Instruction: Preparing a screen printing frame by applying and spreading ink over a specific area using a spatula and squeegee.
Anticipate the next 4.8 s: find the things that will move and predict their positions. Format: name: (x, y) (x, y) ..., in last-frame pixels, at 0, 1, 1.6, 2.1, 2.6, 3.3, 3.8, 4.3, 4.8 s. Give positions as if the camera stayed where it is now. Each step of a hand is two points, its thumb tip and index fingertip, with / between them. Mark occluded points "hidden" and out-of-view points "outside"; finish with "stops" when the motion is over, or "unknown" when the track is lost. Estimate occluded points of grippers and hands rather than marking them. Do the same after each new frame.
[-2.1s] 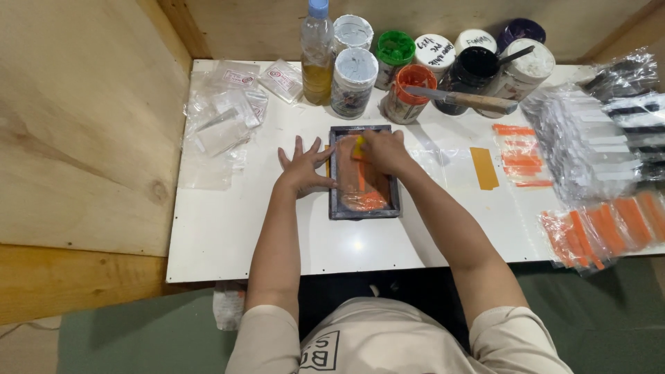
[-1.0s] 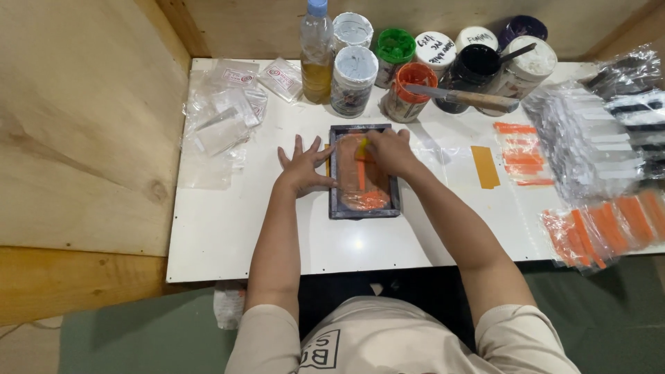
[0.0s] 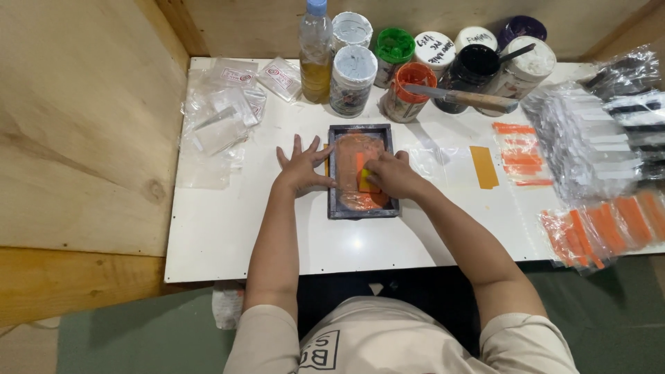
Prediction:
small yellow squeegee: (367, 181) (350, 175) (364, 144) (360, 163) (359, 171) (361, 141) (357, 152) (352, 176) (367, 185)
left hand: (342, 187)/(333, 146) (341, 188)/(334, 146) (342, 187)/(334, 146) (341, 187)/(333, 145) (341, 187)/(333, 146) (341, 187)/(333, 145) (341, 187)/(333, 145) (341, 186)/(330, 145) (336, 167)/(324, 143)
right hand: (368, 178)/(366, 172) (349, 176)/(352, 167) (366, 141)/(367, 133) (359, 163)/(362, 156) (360, 167)/(360, 162) (363, 139)/(365, 131) (359, 149)/(358, 141) (351, 175)/(350, 164) (370, 185)/(370, 182)

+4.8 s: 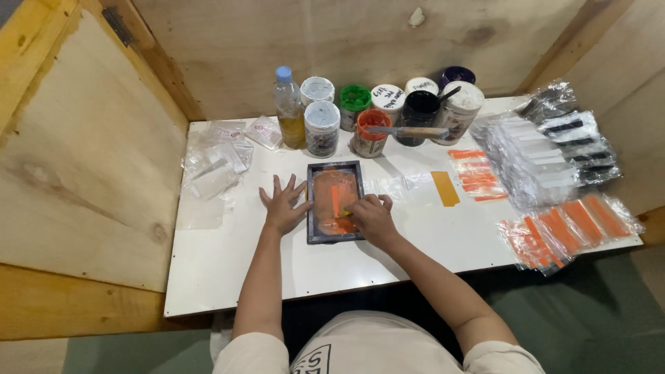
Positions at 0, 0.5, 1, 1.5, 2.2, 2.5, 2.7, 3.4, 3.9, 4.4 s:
left hand: (317, 201)/(307, 182) (308, 193)/(294, 180) (302, 187)/(290, 180) (304, 189)/(290, 181) (303, 180)/(287, 173) (305, 177)/(289, 170) (310, 180)/(295, 171) (316, 183)/(300, 174) (313, 186)/(297, 178) (310, 185)/(296, 178)

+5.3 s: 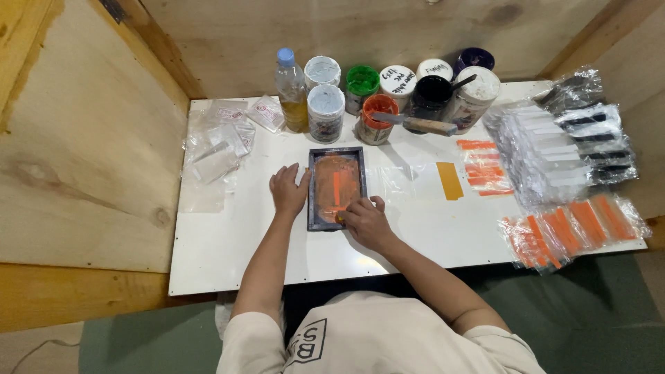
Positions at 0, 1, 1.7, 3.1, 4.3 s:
small yellow squeegee: (341, 217) (388, 219) stops
dark screen printing frame: (337, 189) (339, 189) (338, 187) (293, 189) (378, 184)
left hand: (309, 171)/(297, 166) (319, 180)/(312, 172) (314, 180)/(309, 172) (268, 186)/(259, 178) (334, 198)/(329, 191)
right hand: (345, 219)/(343, 216) (390, 191)/(395, 177) (391, 192)/(397, 179) (394, 189)/(399, 179) (403, 198)/(404, 196)

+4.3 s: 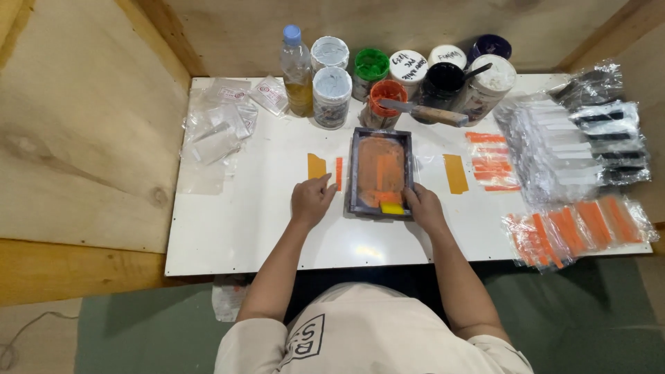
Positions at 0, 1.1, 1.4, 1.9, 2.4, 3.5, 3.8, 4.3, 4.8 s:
small yellow squeegee: (392, 208) (392, 208) (392, 208) (392, 208) (392, 208) (383, 209) (383, 210) (380, 204) (386, 190)
left hand: (335, 185)/(330, 178) (356, 216)/(344, 207) (356, 216)/(345, 206) (357, 216)/(346, 199) (358, 217)/(346, 197) (351, 200)/(345, 171) (358, 209)/(352, 166) (354, 218)/(353, 169) (351, 219)/(352, 169)
right hand: (405, 189)/(407, 187) (395, 190)/(403, 176) (398, 190)/(405, 176) (399, 192)/(407, 175) (399, 193)/(408, 174) (389, 211)/(392, 189) (385, 223)/(381, 203) (387, 212)/(382, 201) (391, 195)/(389, 186)

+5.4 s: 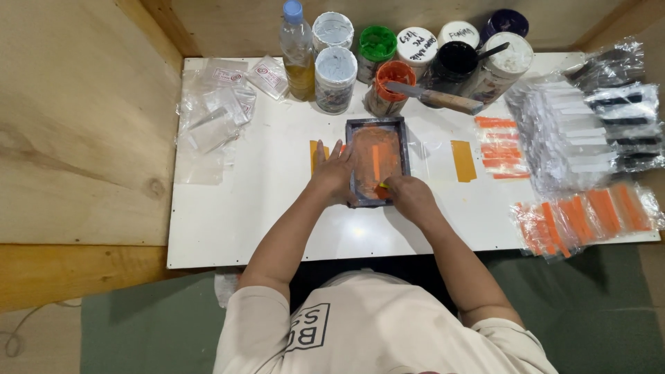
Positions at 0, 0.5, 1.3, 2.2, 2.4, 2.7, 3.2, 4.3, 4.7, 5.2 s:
small yellow squeegee: (383, 187) (389, 156) (375, 147) (376, 142) (380, 138) (377, 142) (378, 161) (384, 134) (376, 142) (379, 167)
right hand: (393, 191)/(390, 190) (394, 157)/(393, 151) (379, 148)/(377, 143) (381, 143)/(381, 138) (388, 139)/(386, 135) (383, 145)/(381, 140) (384, 176)/(383, 171) (392, 136)/(387, 133) (380, 148)/(376, 144) (380, 175)/(378, 165)

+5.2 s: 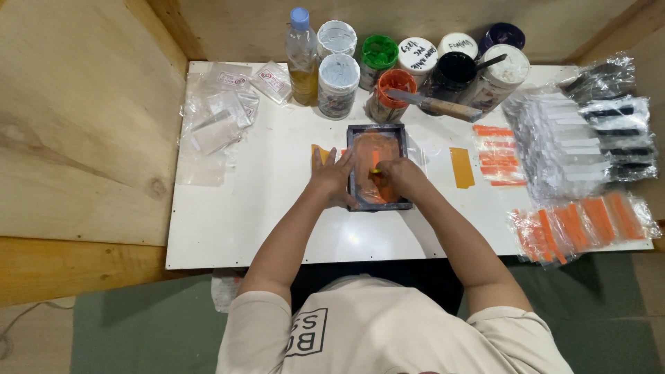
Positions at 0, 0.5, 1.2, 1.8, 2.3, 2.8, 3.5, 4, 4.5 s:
small yellow squeegee: (377, 171) (378, 183) (379, 147) (379, 138) (374, 150) (372, 173) (375, 146) (372, 172) (383, 180)
right hand: (378, 180)/(377, 170) (383, 191)/(379, 183) (386, 147)/(380, 139) (385, 133)/(381, 129) (377, 143)/(371, 136) (375, 168)/(370, 163) (380, 141)/(377, 135) (376, 170)/(370, 162) (386, 181)/(385, 175)

